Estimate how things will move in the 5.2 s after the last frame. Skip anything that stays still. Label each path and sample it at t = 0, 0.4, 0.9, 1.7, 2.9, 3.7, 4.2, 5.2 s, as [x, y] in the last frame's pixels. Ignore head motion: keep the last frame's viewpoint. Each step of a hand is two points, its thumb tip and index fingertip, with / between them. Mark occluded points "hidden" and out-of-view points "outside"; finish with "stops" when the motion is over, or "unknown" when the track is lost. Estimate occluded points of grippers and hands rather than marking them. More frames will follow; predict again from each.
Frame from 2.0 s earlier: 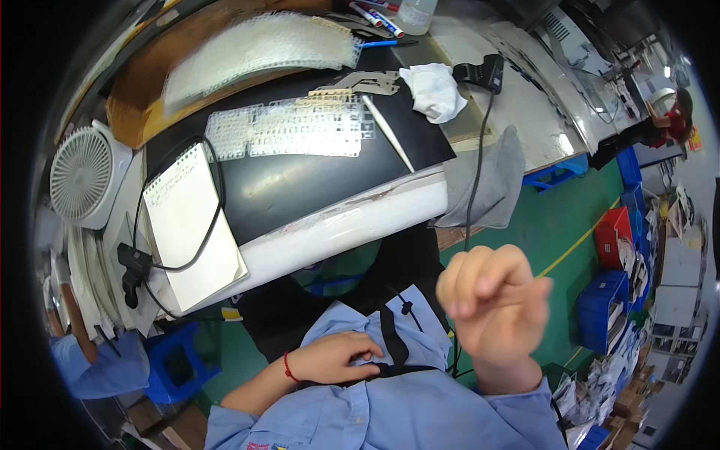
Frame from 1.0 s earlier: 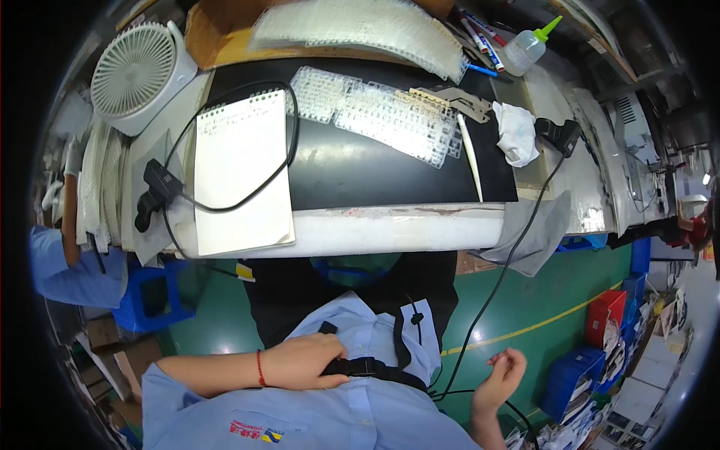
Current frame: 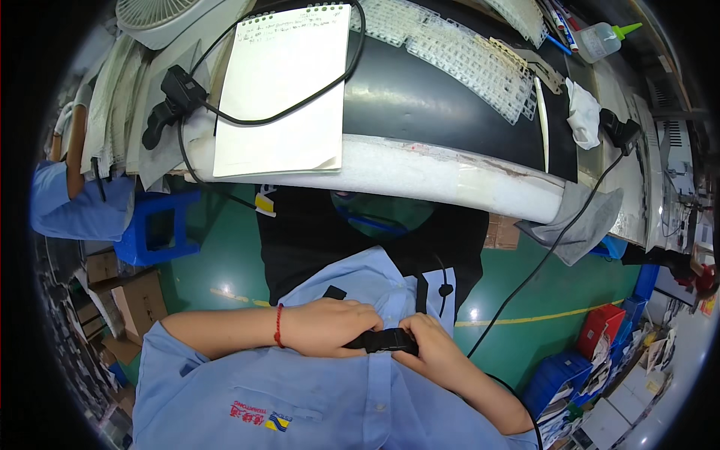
black waist bag: hidden hidden hidden hidden [467, 352] [497, 337] [485, 336] [478, 326]
left hand: [364, 351]/[368, 331] [383, 346]/[382, 326] [326, 313]/[322, 289] [266, 347]/[263, 349] [260, 293]/[256, 293] [470, 400]/[490, 392] [430, 378]/[435, 378] [409, 320]/[433, 301]
right hand: [396, 352]/[404, 332] [397, 340]/[409, 324] [430, 343]/[442, 328] [468, 394]/[461, 390] outside/[459, 445] [468, 444]/[475, 418] [485, 324]/[503, 283] [493, 298]/[497, 300]

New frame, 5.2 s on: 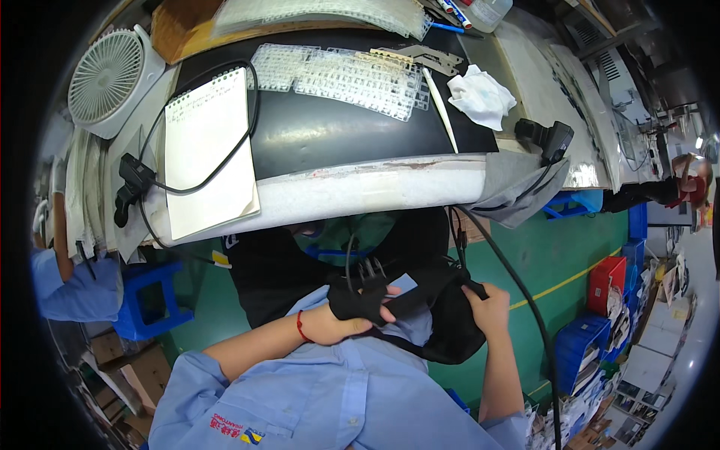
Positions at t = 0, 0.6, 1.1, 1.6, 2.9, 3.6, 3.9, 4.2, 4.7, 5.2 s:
black waist bag: [452, 321] [465, 313] [484, 298] [494, 297] [431, 290] [446, 270] [472, 269] [470, 274] [470, 280] [465, 278]
left hand: [374, 330]/[394, 307] [352, 291]/[360, 282] [360, 285]/[364, 290] [459, 295]/[469, 277] [419, 299]/[449, 278] [437, 270]/[461, 246] [462, 257]/[482, 231] [455, 268]/[481, 244] [459, 281]/[478, 252] [456, 287]/[469, 258]
right hand: [464, 289]/[471, 290] [488, 279]/[493, 281] [513, 281]/[517, 278] [506, 310]/[511, 292] [460, 306]/[468, 294] [439, 328]/[435, 319] [390, 350]/[391, 313] [502, 303]/[493, 292] [476, 285]/[478, 271] [465, 297]/[480, 278]

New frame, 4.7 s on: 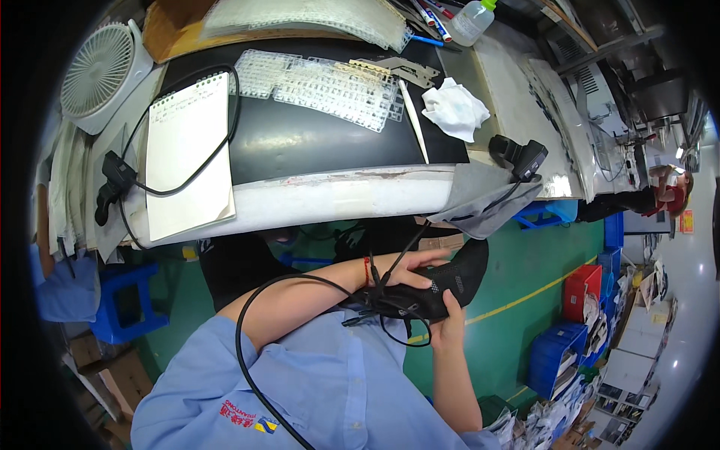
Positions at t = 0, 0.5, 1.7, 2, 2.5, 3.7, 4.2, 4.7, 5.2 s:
black waist bag: [441, 287] [436, 286] [432, 290] [430, 289] [422, 286] [432, 282] [431, 287] [468, 292] [477, 293]
right hand: [447, 292]/[449, 279] [436, 304]/[452, 286] [451, 315]/[456, 289] [452, 308]/[452, 287] [444, 301]/[439, 304] [449, 283]/[450, 270] [452, 278]/[450, 266] [509, 281]/[496, 272] [519, 282]/[506, 272]

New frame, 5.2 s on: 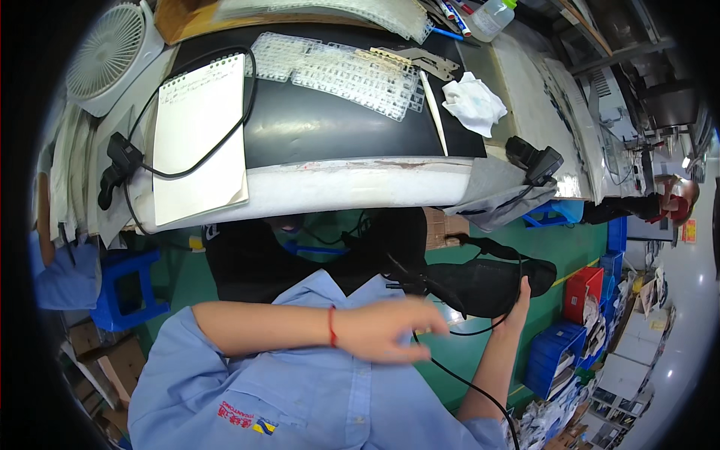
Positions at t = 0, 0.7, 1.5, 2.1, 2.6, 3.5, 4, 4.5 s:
black waist bag: [484, 288] [489, 290] [500, 302] [521, 341] [525, 340] [542, 328] [541, 320] [551, 319]
black cable: [521, 276] [521, 276] [496, 246] [385, 300] [446, 247] [391, 261] [400, 263] [440, 307]
left hand: [421, 345]/[438, 322] [452, 398]/[466, 388] [498, 255]/[500, 267] [395, 199]/[399, 211] [426, 251]/[427, 232] [363, 257]/[347, 258] [373, 264]/[382, 219] [406, 329]/[409, 324]
right hand: [526, 278]/[513, 268] [532, 283]/[516, 271] [529, 303]/[527, 295] [561, 352]/[554, 330] [568, 348]/[559, 329] [577, 338]/[566, 320] [577, 332]/[565, 312] [585, 337]/[573, 316]

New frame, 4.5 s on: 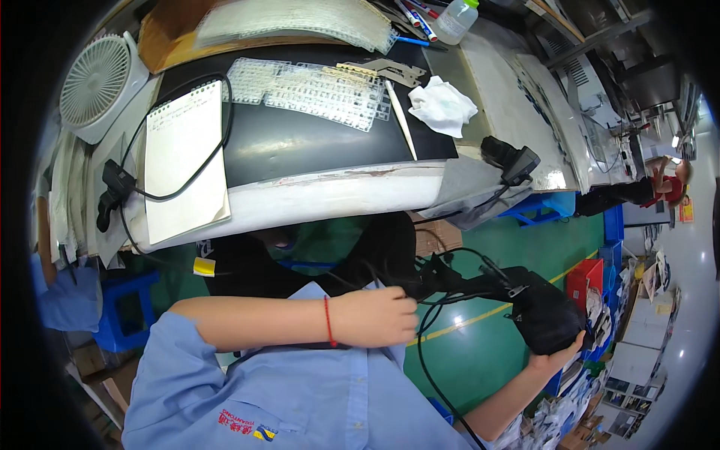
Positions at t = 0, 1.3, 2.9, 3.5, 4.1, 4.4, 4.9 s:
black waist bag: [548, 316] [549, 331] [526, 378] [533, 362] [592, 302] [581, 306] [566, 311]
gray cloth: [475, 191] [475, 191] [478, 239] [504, 137] stops
black cable: [428, 309] [446, 266] [404, 326] stops
left hand: [397, 333]/[399, 329] [447, 300]/[439, 295] [461, 244]/[472, 238] [523, 228]/[531, 219] [560, 326]/[587, 270] unknown
right hand: [584, 331]/[570, 311] [596, 342]/[586, 318] [575, 372]/[577, 356] [591, 367]/[584, 340] [654, 328]/[645, 295] [629, 333]/[621, 309] [599, 320]/[591, 298]

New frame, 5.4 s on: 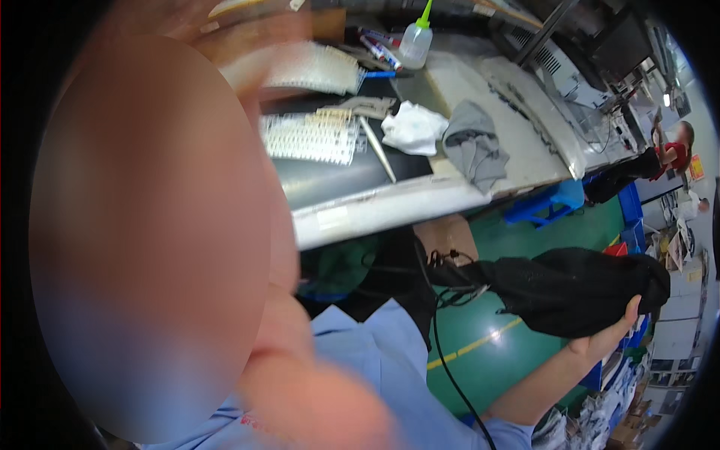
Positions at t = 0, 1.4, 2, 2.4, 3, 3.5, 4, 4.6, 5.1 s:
black waist bag: [576, 292] [596, 270] [599, 264] [567, 266] [563, 268] [554, 266] [555, 271] [558, 274] [577, 289]
black cable: [452, 290] [443, 299] [443, 289] [409, 247] stops
left hand: [257, 355]/[110, 200] [438, 393]/[447, 391] [436, 352]/[454, 327] [502, 280]/[502, 268] [465, 295]/[470, 288] [466, 279]/[455, 281] [448, 285]/[444, 275] [471, 332]/[464, 313] [415, 258]/[419, 256]
right hand: [637, 295]/[624, 269] [648, 279]/[635, 257] [660, 278]/[645, 254] [635, 275]/[617, 245] [629, 275]/[610, 243] [622, 271]/[605, 241] [624, 276]/[606, 244] [624, 279]/[605, 251] [636, 296]/[618, 271]

